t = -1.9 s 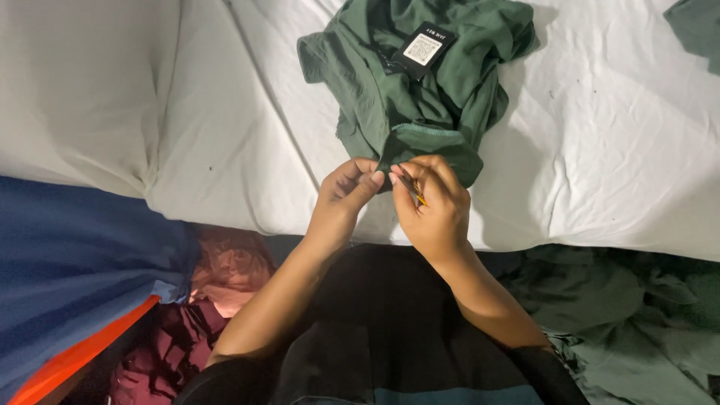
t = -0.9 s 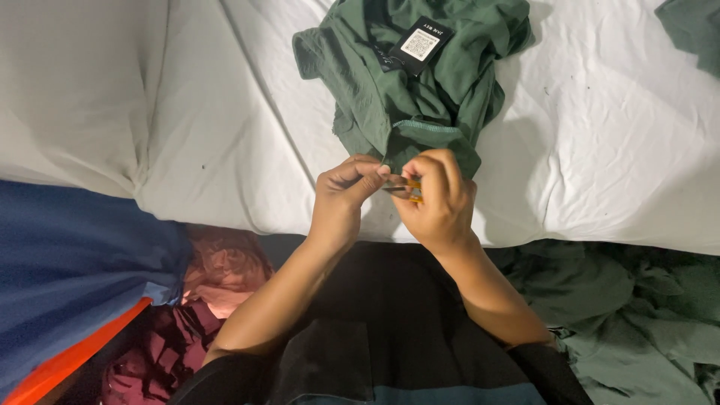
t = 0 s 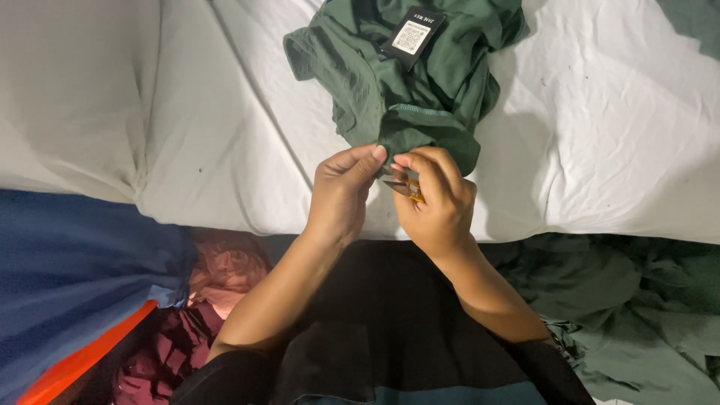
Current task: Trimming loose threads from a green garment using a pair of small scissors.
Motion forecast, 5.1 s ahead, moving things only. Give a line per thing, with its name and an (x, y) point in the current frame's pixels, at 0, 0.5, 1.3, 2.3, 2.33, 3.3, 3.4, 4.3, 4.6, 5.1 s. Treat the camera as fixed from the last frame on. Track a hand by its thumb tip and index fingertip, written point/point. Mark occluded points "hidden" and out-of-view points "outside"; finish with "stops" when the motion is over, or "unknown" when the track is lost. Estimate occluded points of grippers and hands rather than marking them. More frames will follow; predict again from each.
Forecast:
small yellow-handled scissors: (408, 190) (435, 188) (424, 230) (379, 200) (379, 201) (410, 155) (408, 165) (373, 174) (401, 168) (388, 180)
left hand: (381, 150)/(389, 150) (376, 150)/(385, 149) (358, 141)/(366, 147) (354, 135)/(361, 141) (355, 136)/(361, 142) (349, 153)/(362, 148) (351, 153)/(364, 148) (361, 164)/(370, 159) (363, 161)/(372, 159) (366, 161)/(373, 161)
right hand: (400, 161)/(399, 163) (421, 166)/(416, 171) (391, 229)/(407, 242) (385, 176)/(378, 179) (383, 179)/(378, 182) (385, 133)/(386, 133) (380, 147)/(378, 145) (380, 155)/(377, 159) (395, 154)/(393, 158) (383, 154)/(379, 159)

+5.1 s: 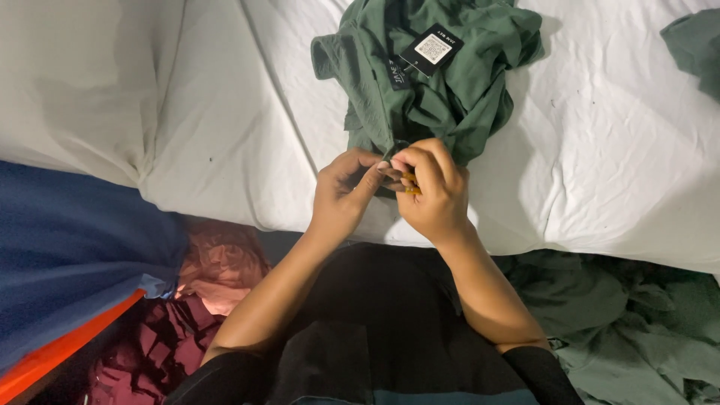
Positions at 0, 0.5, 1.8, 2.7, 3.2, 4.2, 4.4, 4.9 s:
small yellow-handled scissors: (405, 183) (411, 171) (411, 175) (440, 183) (449, 174) (416, 174) (406, 171) (425, 176)
right hand: (403, 158)/(398, 163) (422, 179)/(415, 170) (402, 185)/(418, 172) (404, 173)/(420, 156) (421, 162)/(427, 154) (409, 162)/(407, 153) (405, 161)/(400, 153) (415, 179)/(423, 164)

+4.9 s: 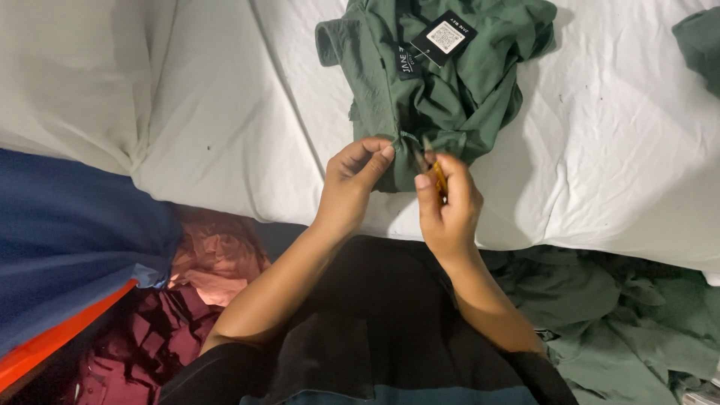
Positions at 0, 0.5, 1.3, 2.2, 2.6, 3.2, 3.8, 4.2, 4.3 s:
small yellow-handled scissors: (435, 171) (420, 172) (422, 169) (425, 172) (421, 172) (422, 172) (432, 178) (446, 160) (446, 164)
right hand: (425, 174)/(433, 158) (413, 183)/(428, 169) (417, 180)/(429, 167) (419, 179)/(431, 165) (414, 182)/(429, 167) (419, 178)/(428, 164) (413, 164)/(428, 158) (434, 153)/(430, 153) (436, 152)/(432, 153)

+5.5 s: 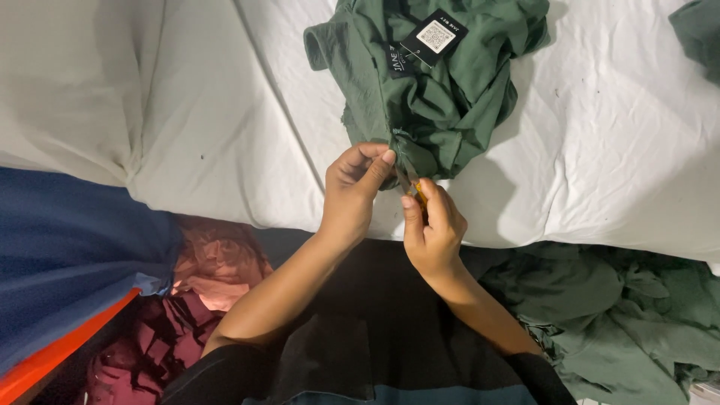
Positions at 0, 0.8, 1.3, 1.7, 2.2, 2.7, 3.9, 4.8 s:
small yellow-handled scissors: (414, 187) (412, 186) (412, 182) (411, 179) (432, 164) (445, 132) (408, 148) (407, 132)
left hand: (394, 152)/(398, 151) (393, 155)/(398, 151) (393, 158)/(395, 152) (393, 155)/(395, 151) (384, 154)/(392, 154) (360, 157)/(369, 159) (370, 146)/(378, 136) (367, 150)/(367, 148)
right hand: (411, 196)/(419, 181) (407, 194)/(416, 181) (407, 193)/(416, 179) (409, 187)/(416, 176) (435, 176)/(422, 169) (426, 126)/(416, 134) (389, 141)/(395, 128) (402, 130)/(409, 127)

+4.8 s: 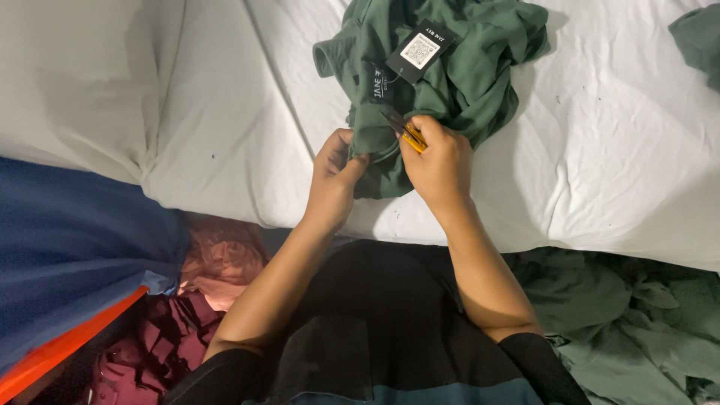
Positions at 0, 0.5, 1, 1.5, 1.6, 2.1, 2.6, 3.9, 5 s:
green garment with black hang tag: (428, 85) (430, 89) (430, 89) (431, 89) (430, 88) (431, 89) (428, 89) (443, 95) (435, 91)
small yellow-handled scissors: (409, 135) (446, 196) (442, 188) (431, 149) (453, 139) (446, 186) (474, 196) (435, 164) (424, 159)
left hand: (370, 151)/(370, 149) (363, 159)/(362, 145) (364, 166)/(367, 129) (372, 170)/(375, 131) (367, 170)/(371, 133) (365, 159)/(367, 143) (355, 154)/(357, 135) (377, 149)/(371, 123) (416, 212)/(419, 165)
right hand: (404, 133)/(412, 130) (419, 197)/(424, 199) (425, 171)/(426, 169) (419, 140)/(419, 145) (433, 140)/(435, 146) (427, 177)/(426, 172) (453, 189)/(453, 208) (423, 149)/(422, 135) (390, 163)/(410, 132)

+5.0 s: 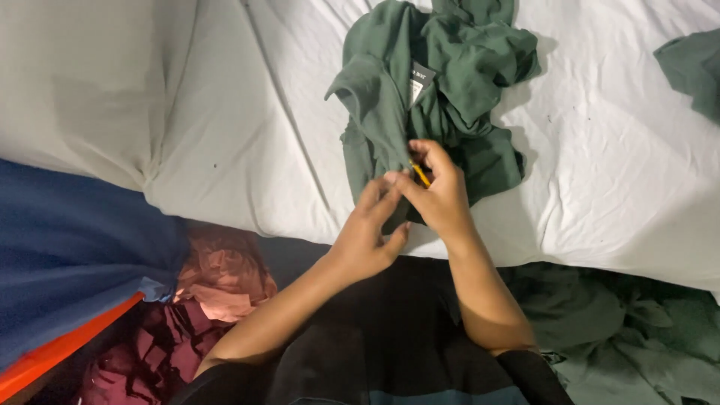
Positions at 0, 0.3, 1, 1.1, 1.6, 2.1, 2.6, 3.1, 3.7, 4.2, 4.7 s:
green garment with black hang tag: (430, 108) (430, 113) (448, 98) (454, 89) outside (405, 74) (405, 98) (400, 103) stops
small yellow-handled scissors: (419, 172) (437, 187) (467, 186) (512, 171) (498, 173) (483, 176) (475, 202) (497, 201) (463, 188) (359, 170) (365, 173)
left hand: (410, 223)/(413, 177) (349, 160)/(344, 99) (391, 101)/(382, 89) (391, 92)/(379, 93) outside (310, 159)/(304, 143) (339, 188)/(351, 152) (329, 176)/(318, 178) (332, 175)/(328, 160) (335, 171)/(323, 167) (327, 171)/(316, 160)
right hand: (386, 175)/(406, 146) (406, 189)/(418, 167) (458, 189)/(473, 169) (497, 168)/(516, 161) (635, 64)/(671, 42) (480, 159)/(483, 155) (445, 195)/(462, 174) (483, 182)/(482, 183) (457, 177)/(461, 172) (359, 167)/(360, 164) (356, 173)/(359, 162)

